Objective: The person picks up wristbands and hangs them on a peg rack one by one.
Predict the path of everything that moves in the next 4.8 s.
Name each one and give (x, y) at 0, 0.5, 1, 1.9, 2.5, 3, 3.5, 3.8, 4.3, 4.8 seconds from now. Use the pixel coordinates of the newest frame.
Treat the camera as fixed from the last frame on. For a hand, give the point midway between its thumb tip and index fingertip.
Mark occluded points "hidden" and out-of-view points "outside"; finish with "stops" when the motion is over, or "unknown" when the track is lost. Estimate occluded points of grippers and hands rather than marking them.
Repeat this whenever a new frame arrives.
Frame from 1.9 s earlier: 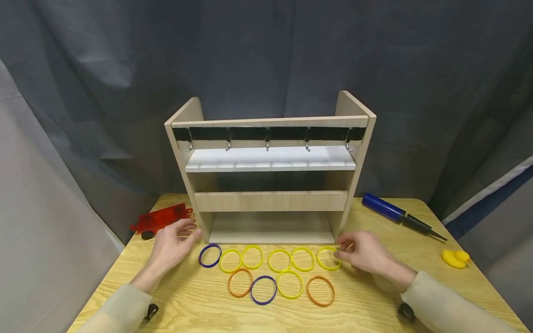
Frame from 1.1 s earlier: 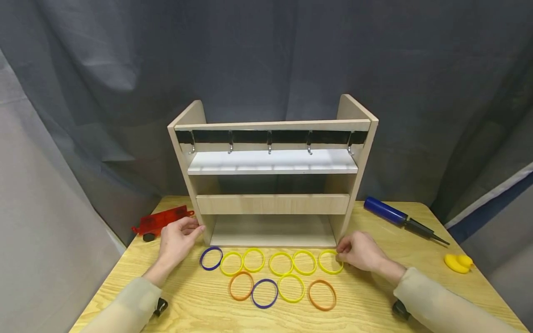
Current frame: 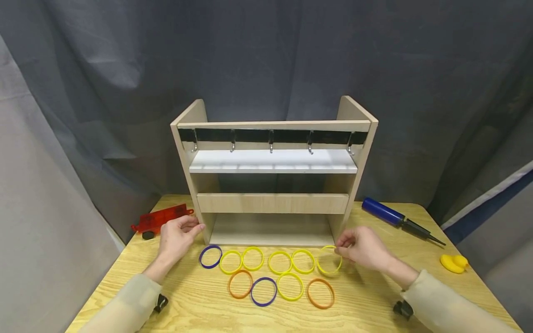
yellow wristband: (329, 261) (313, 252) (284, 239) (225, 189) (199, 158) (199, 162) stops
right hand: (342, 250) (329, 242) (302, 230) (248, 184) (223, 161) (220, 168) (222, 169) (234, 184) (279, 213) (311, 245)

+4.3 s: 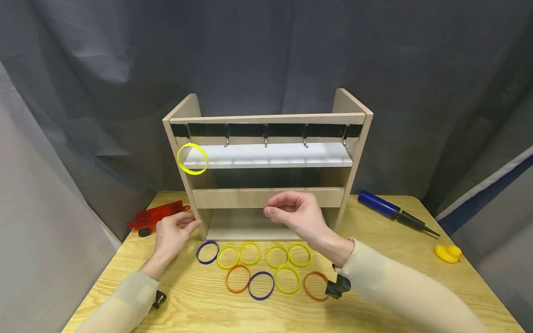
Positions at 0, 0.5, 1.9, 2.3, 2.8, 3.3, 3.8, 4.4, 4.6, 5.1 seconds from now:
orange wristband: (316, 286) (316, 286) (316, 286) (316, 284) (315, 280) (300, 267) (274, 239) (246, 212) (238, 199) (207, 168)
right hand: (275, 208) (307, 239) (325, 266) (324, 270) (325, 265) (311, 252) (291, 228) (268, 203) (260, 193) (232, 169)

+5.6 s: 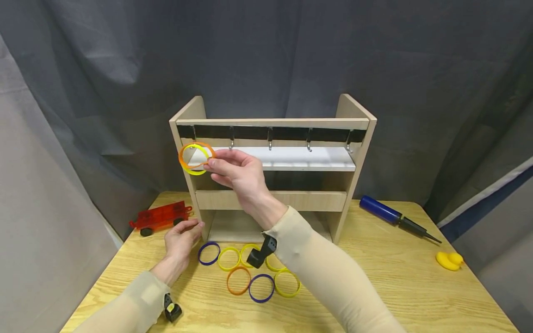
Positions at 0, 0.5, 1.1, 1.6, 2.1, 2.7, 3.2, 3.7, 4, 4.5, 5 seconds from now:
yellow wristband: (286, 283) (286, 283) (286, 283) (286, 283) (286, 283) (286, 283) (286, 283) (287, 283) (289, 284) (291, 283) (281, 268)
right hand: (220, 159) (218, 167) (225, 182) (263, 216) (287, 251) (304, 274) (302, 277) (304, 276) (305, 275) (304, 269) (297, 255)

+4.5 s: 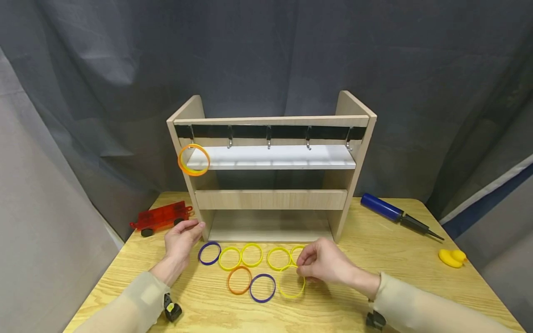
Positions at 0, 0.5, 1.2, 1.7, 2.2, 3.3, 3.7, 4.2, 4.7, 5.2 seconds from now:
yellow wristband: (291, 282) (281, 267) (266, 216) (249, 175) (235, 154) (235, 159) stops
right hand: (305, 268) (297, 255) (287, 208) (273, 177) (257, 164) (253, 171) (267, 188) (301, 236) (315, 248) (316, 251)

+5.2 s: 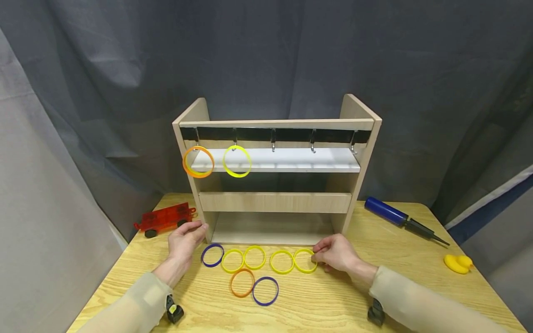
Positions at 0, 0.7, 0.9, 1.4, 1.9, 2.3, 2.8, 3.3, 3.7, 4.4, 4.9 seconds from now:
yellow wristband: (305, 261) (306, 261) (306, 261) (306, 262) (302, 257) (292, 249) (273, 222) (253, 186) (238, 162) stops
right hand: (319, 254) (320, 255) (321, 253) (320, 251) (316, 249) (308, 241) (294, 219) (276, 187) (259, 169) stops

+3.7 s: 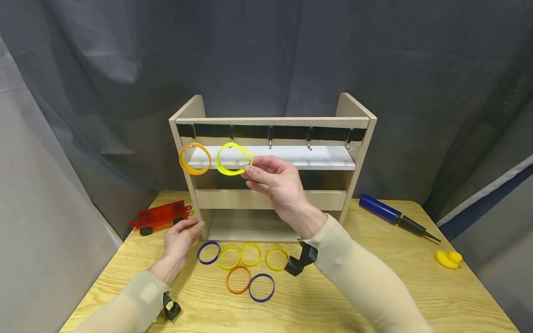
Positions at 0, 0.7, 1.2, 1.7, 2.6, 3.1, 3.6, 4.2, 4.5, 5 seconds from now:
right hand: (256, 166) (252, 169) (252, 168) (255, 173) (281, 220) (288, 244) (291, 249) stops

